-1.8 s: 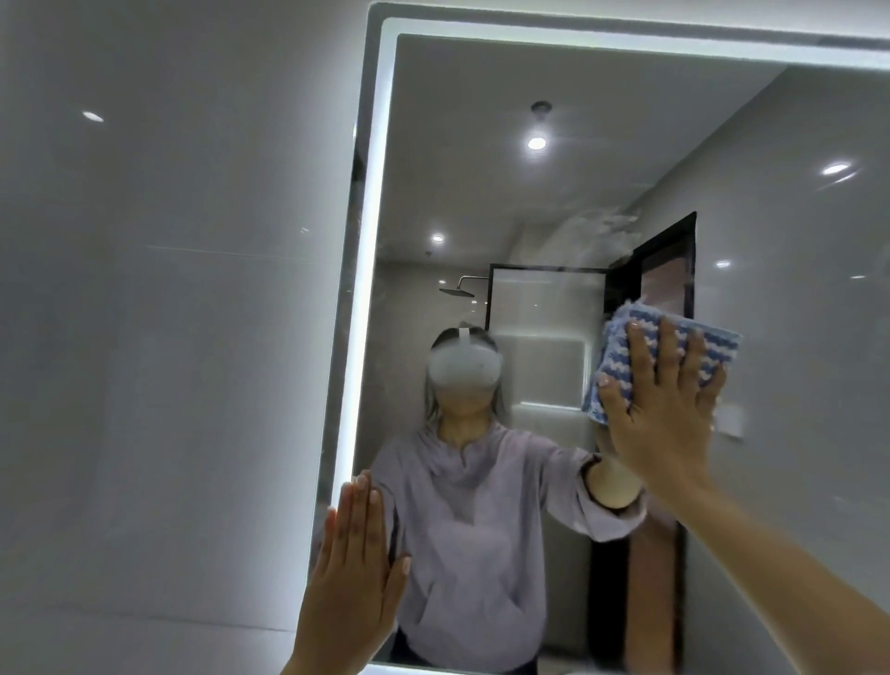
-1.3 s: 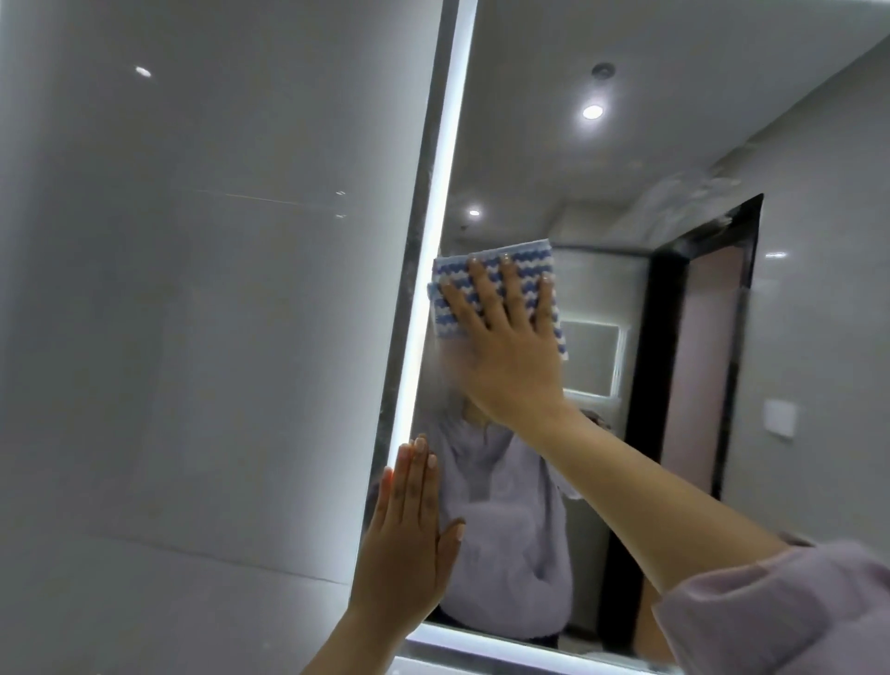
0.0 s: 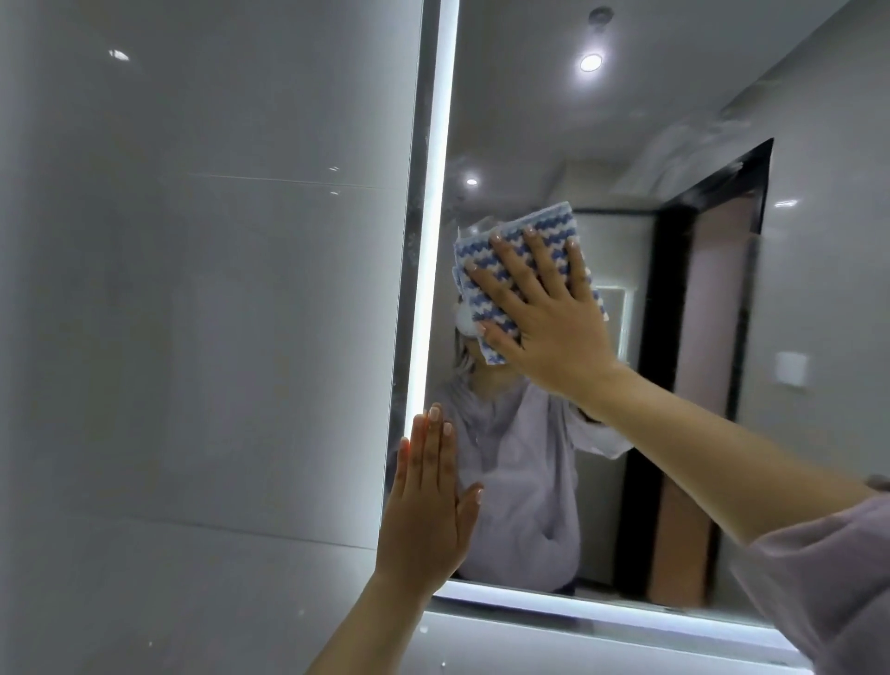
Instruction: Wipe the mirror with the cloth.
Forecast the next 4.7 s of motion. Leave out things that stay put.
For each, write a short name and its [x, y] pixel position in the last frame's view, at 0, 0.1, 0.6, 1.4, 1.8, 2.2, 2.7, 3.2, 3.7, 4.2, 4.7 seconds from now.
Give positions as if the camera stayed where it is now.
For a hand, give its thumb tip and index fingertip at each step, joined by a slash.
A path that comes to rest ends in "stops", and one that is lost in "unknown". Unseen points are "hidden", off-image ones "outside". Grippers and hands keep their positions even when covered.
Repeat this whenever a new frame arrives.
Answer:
blue and white zigzag cloth: [528, 284] [522, 317] [514, 407] [516, 286] [494, 346] [451, 266] [455, 223] [694, 205] [763, 221] [880, 293] [880, 290]
left hand: [480, 478]/[446, 426] [480, 478]/[445, 425] [480, 481]/[446, 431] [478, 479]/[443, 429] [479, 479]/[443, 430] [478, 478]/[441, 433] [477, 473]/[437, 433] [480, 477]/[442, 427] [474, 377]/[426, 312] [474, 331]/[423, 273] [473, 333]/[424, 275]
right hand: [483, 319]/[480, 262] [478, 353]/[475, 295] [470, 443]/[469, 383] [465, 310]/[478, 250] [457, 385]/[445, 327] [428, 311]/[404, 255] [423, 259]/[407, 201] [640, 232]/[654, 167] [703, 238]/[729, 173] [820, 304]/[856, 246] [818, 279]/[881, 237]

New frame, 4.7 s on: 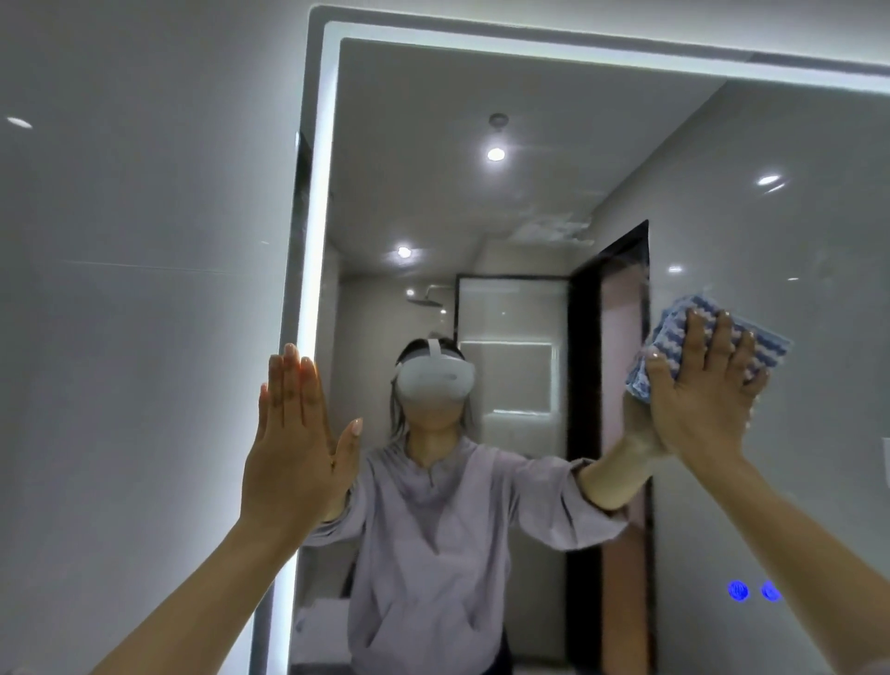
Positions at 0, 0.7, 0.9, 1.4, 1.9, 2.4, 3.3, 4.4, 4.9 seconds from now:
blue and white zigzag cloth: [706, 362] [414, 283] [434, 278] [645, 275] [645, 274] [396, 256] [637, 232] [473, 338] [700, 356]
right hand: [659, 354]/[702, 317] [362, 309]/[374, 247] [390, 307]/[398, 242] [598, 287]/[622, 232] [591, 272]/[633, 225] [337, 285]/[353, 218] [588, 241]/[612, 188] [436, 367]/[430, 314] [660, 353]/[688, 307]

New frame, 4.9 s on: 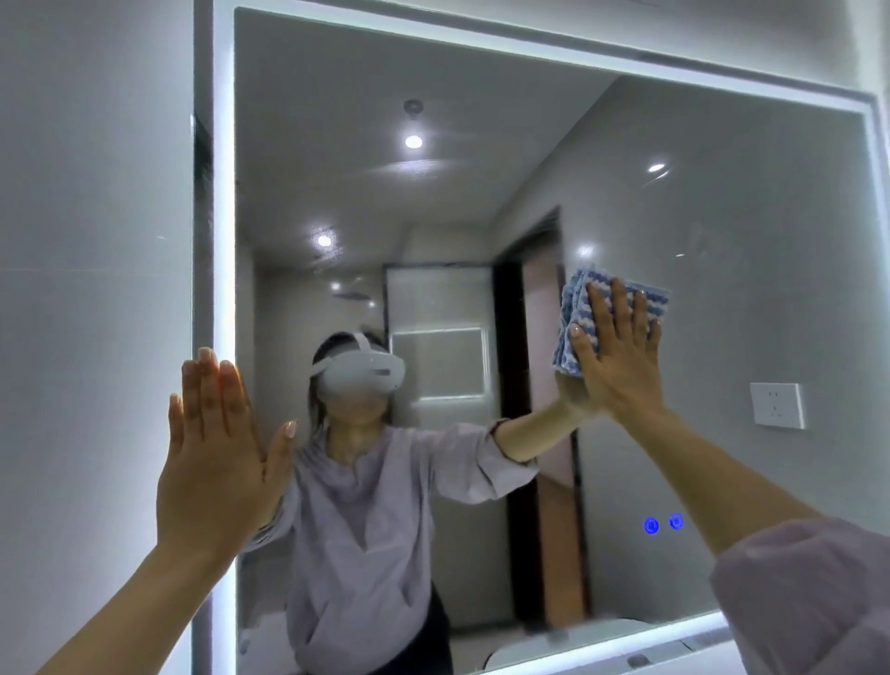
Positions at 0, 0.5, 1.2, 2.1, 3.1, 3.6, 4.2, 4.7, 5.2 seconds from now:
blue and white zigzag cloth: [610, 327] [618, 329] [670, 352] [653, 391] [686, 447] [696, 449] [604, 459] [729, 443] [661, 446]
left hand: [293, 424]/[226, 363] [309, 404]/[235, 356] [575, 404]/[502, 358] [543, 426]/[495, 364] [542, 427]/[498, 363] [541, 427]/[496, 364] stops
right hand: [578, 327]/[598, 284] [584, 336]/[599, 289] [636, 377]/[637, 325] [614, 401]/[629, 357] [660, 464]/[649, 417] [658, 459]/[666, 414] [571, 479]/[571, 429] [696, 450]/[700, 408] [616, 465]/[636, 408]

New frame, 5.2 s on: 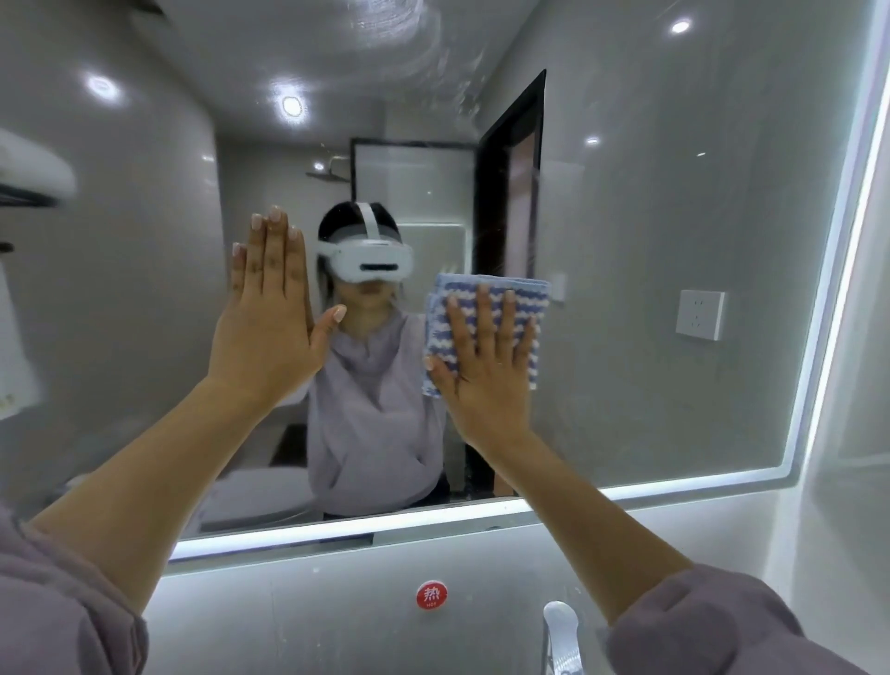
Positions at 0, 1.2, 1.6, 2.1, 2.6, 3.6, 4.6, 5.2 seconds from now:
blue and white zigzag cloth: [485, 335] [416, 490] [471, 483] [558, 478] [472, 484] [576, 447] [567, 480] [604, 307]
right hand: [434, 352]/[466, 292] [379, 513]/[390, 455] [434, 496]/[467, 443] [512, 482]/[555, 434] [433, 499]/[455, 443] [542, 447]/[560, 403] [531, 491]/[541, 443] [561, 308]/[581, 264]

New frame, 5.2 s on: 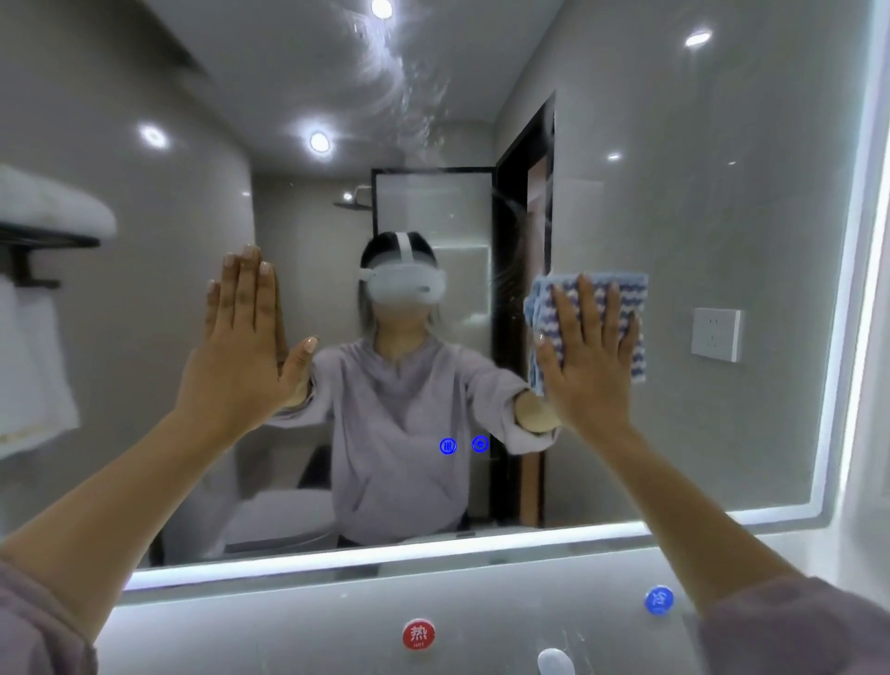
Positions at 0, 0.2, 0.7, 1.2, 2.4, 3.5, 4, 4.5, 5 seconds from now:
blue and white zigzag cloth: [587, 331] [600, 269] [451, 277] [513, 253] [498, 184] [484, 138] [575, 147] [315, 106] [299, 86]
right hand: [542, 333]/[563, 288] [558, 261]/[591, 216] [392, 293]/[412, 233] [468, 278]/[472, 223] [443, 181]/[478, 122] [434, 153]/[446, 92] [529, 136]/[566, 84] [255, 129]/[257, 54] [252, 119]/[235, 50]

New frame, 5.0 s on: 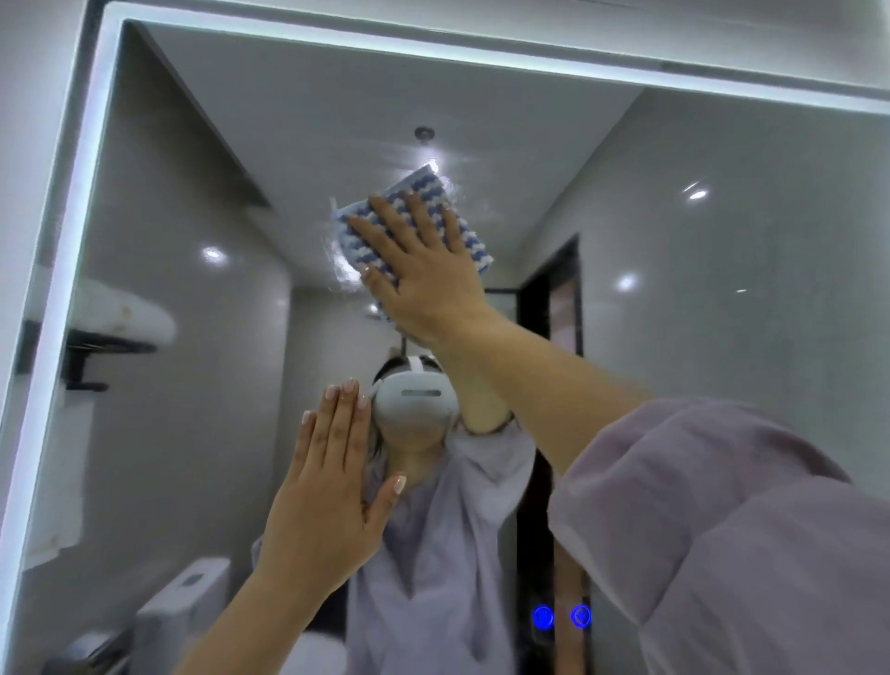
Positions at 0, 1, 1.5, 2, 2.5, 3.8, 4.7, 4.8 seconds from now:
blue and white zigzag cloth: [412, 239] [548, 234] [348, 260] [521, 235] [639, 275] [721, 292] [853, 300] [838, 301]
left hand: [398, 473]/[358, 400] [400, 472]/[358, 398] [396, 472]/[356, 399] [400, 474]/[358, 398] [397, 474]/[357, 398] [672, 396]/[579, 351] [661, 390]/[594, 319] [665, 388]/[594, 320]
right hand: [368, 265]/[362, 211] [502, 223]/[532, 178] [302, 299]/[294, 244] [479, 244]/[480, 194] [599, 270]/[627, 227] [682, 307]/[682, 254] [801, 300]/[816, 253] [788, 296]/[810, 250]

